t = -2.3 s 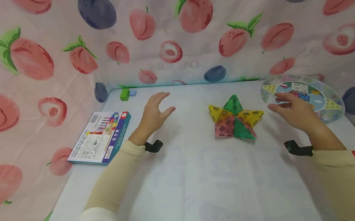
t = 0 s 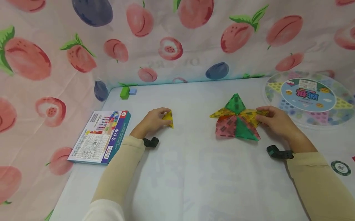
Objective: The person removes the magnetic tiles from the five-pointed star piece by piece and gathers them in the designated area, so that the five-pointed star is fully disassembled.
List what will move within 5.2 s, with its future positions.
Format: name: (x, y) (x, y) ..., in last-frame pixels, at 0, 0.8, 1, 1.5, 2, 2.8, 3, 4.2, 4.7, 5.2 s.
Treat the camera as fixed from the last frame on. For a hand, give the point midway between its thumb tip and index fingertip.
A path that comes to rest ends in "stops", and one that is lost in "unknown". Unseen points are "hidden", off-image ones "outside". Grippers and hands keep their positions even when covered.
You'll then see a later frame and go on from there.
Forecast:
yellow triangular magnetic tile: (169, 118) (154, 113) (156, 109) stops
yellow triangular magnetic tile: (221, 113) (221, 113) (221, 113) (221, 113) (225, 111) (227, 111) (226, 111) (191, 111) (180, 114) (206, 117)
red triangular magnetic tile: hidden hidden hidden hidden hidden hidden hidden (199, 117) (188, 120) (208, 117)
left hand: (172, 116) (159, 114) (166, 109) (214, 112) (221, 112) (221, 112) (219, 112) (188, 106) (179, 108) (202, 110)

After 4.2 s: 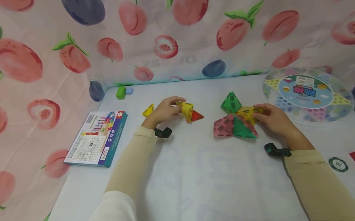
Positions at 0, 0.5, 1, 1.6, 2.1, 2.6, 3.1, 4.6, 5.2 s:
yellow triangular magnetic tile: (149, 111) (149, 111) (149, 111) (149, 111) (149, 111) (149, 111) (138, 112) stops
yellow triangular magnetic tile: (186, 110) (176, 114) (202, 116) (168, 111) (165, 111) (161, 110) (154, 112) stops
red triangular magnetic tile: (196, 116) (185, 119) (206, 116) (200, 114) stops
left hand: (184, 105) (175, 107) (199, 108) (168, 104) (164, 113) (160, 114) (150, 113) (163, 107) (213, 126)

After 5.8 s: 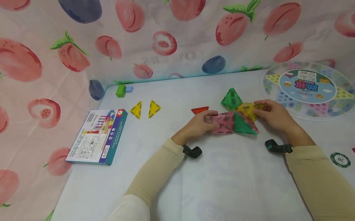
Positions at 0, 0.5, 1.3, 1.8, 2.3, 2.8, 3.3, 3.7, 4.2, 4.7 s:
pink triangular magnetic tile: (219, 120) (194, 122) (141, 127) (134, 127) (132, 128) stops
pink triangular magnetic tile: (227, 126) (227, 126) (227, 126) (227, 126) (227, 126) (227, 126) (226, 125) (225, 126) (192, 131) (156, 129)
left hand: (219, 119) (194, 120) (144, 127) (139, 126) (155, 119) (214, 124) (225, 124) (226, 128) (194, 131) (157, 130)

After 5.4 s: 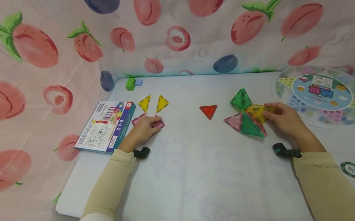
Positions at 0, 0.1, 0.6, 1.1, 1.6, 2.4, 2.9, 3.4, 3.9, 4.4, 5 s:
green triangular magnetic tile: (237, 99) (237, 99) (237, 99) (237, 99) (237, 99) (231, 104) (233, 105) (227, 110) (223, 113) (222, 114) (218, 122)
green triangular magnetic tile: (245, 99) (245, 99) (245, 99) (245, 99) (245, 99) (237, 101) (239, 102) (231, 105) (227, 107) (224, 111) (224, 111)
yellow magnetic tile star point: (258, 112) (258, 112) (258, 112) (258, 112) (258, 112) (255, 109) (255, 109) (248, 107) (243, 104) (239, 104) (239, 104)
left hand: (164, 124) (162, 124) (182, 119) (226, 119) (236, 121) (231, 109) (237, 98) (229, 101) (222, 105) (221, 106) (219, 112)
right hand: (264, 109) (264, 109) (264, 109) (264, 109) (268, 106) (265, 103) (265, 107) (258, 112) (257, 112) (257, 115) (257, 115)

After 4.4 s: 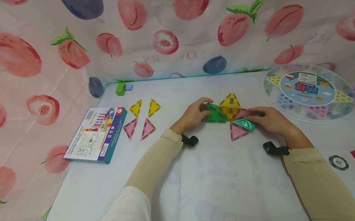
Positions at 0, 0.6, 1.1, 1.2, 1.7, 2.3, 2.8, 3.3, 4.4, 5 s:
green triangular magnetic tile: (214, 115) (210, 123) (187, 123) (177, 122) (168, 124) (144, 154) (126, 155) (143, 158) (172, 143) (169, 117)
left hand: (212, 107) (210, 113) (187, 112) (178, 111) (173, 115) (150, 144) (133, 148) (153, 155) (177, 143) (175, 118)

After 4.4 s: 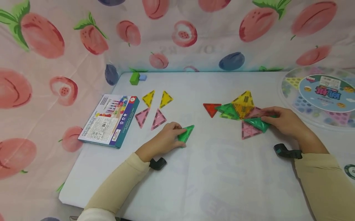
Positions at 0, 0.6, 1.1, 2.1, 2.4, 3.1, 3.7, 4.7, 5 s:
green triangular magnetic tile: (186, 134) (184, 108) stops
green triangular magnetic tile: (228, 109) (228, 109) (228, 109) (233, 110) (231, 110) (196, 114) (198, 112) (197, 106) (197, 106)
left hand: (187, 137) (186, 112) (218, 107) (235, 109) (233, 108) (200, 103) (200, 111) (245, 100) (245, 103)

